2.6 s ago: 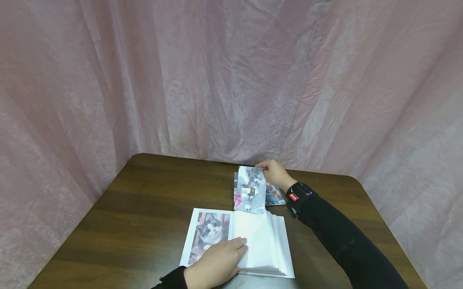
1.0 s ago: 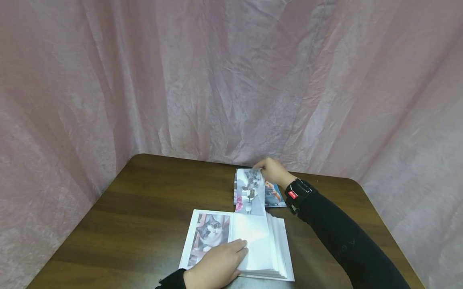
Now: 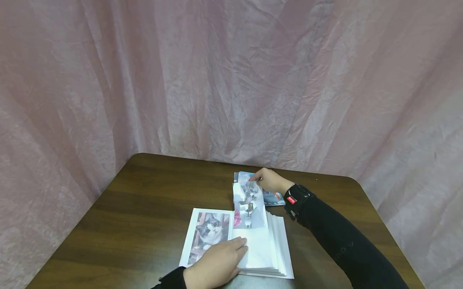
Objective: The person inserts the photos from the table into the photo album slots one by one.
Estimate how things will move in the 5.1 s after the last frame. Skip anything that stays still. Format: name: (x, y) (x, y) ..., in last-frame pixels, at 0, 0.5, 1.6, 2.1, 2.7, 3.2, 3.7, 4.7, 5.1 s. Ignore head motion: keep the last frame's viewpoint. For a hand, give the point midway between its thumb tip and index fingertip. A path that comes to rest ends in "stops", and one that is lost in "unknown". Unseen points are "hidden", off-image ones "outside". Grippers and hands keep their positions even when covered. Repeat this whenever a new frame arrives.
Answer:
pale cat photo with pink flowers: (249, 206) (250, 213) (250, 223) (250, 224) (250, 223) (250, 226) (250, 231) (250, 238) (251, 238)
right hand: (251, 182) (251, 190) (249, 197) (246, 198) (246, 199) (247, 201) (245, 204) (246, 209) (246, 208)

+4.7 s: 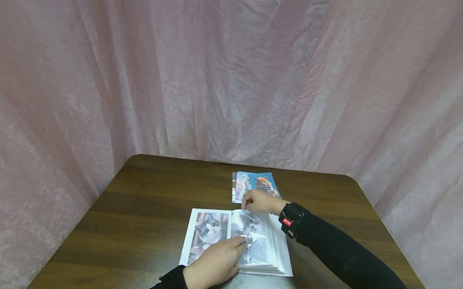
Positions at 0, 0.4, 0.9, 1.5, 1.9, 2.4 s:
left hand: (240, 254) (241, 254) (241, 253) (243, 252) (243, 251) (247, 243)
right hand: (244, 209) (244, 208) (244, 205) (244, 204) (247, 199) (253, 192)

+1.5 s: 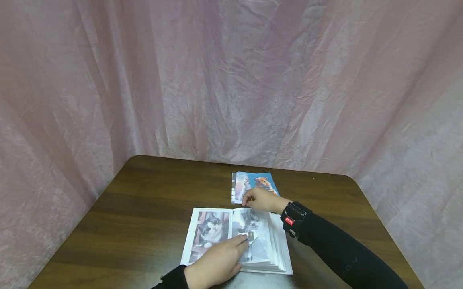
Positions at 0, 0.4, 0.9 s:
left hand: (242, 252) (243, 251) (247, 243)
right hand: (243, 204) (246, 199) (252, 192)

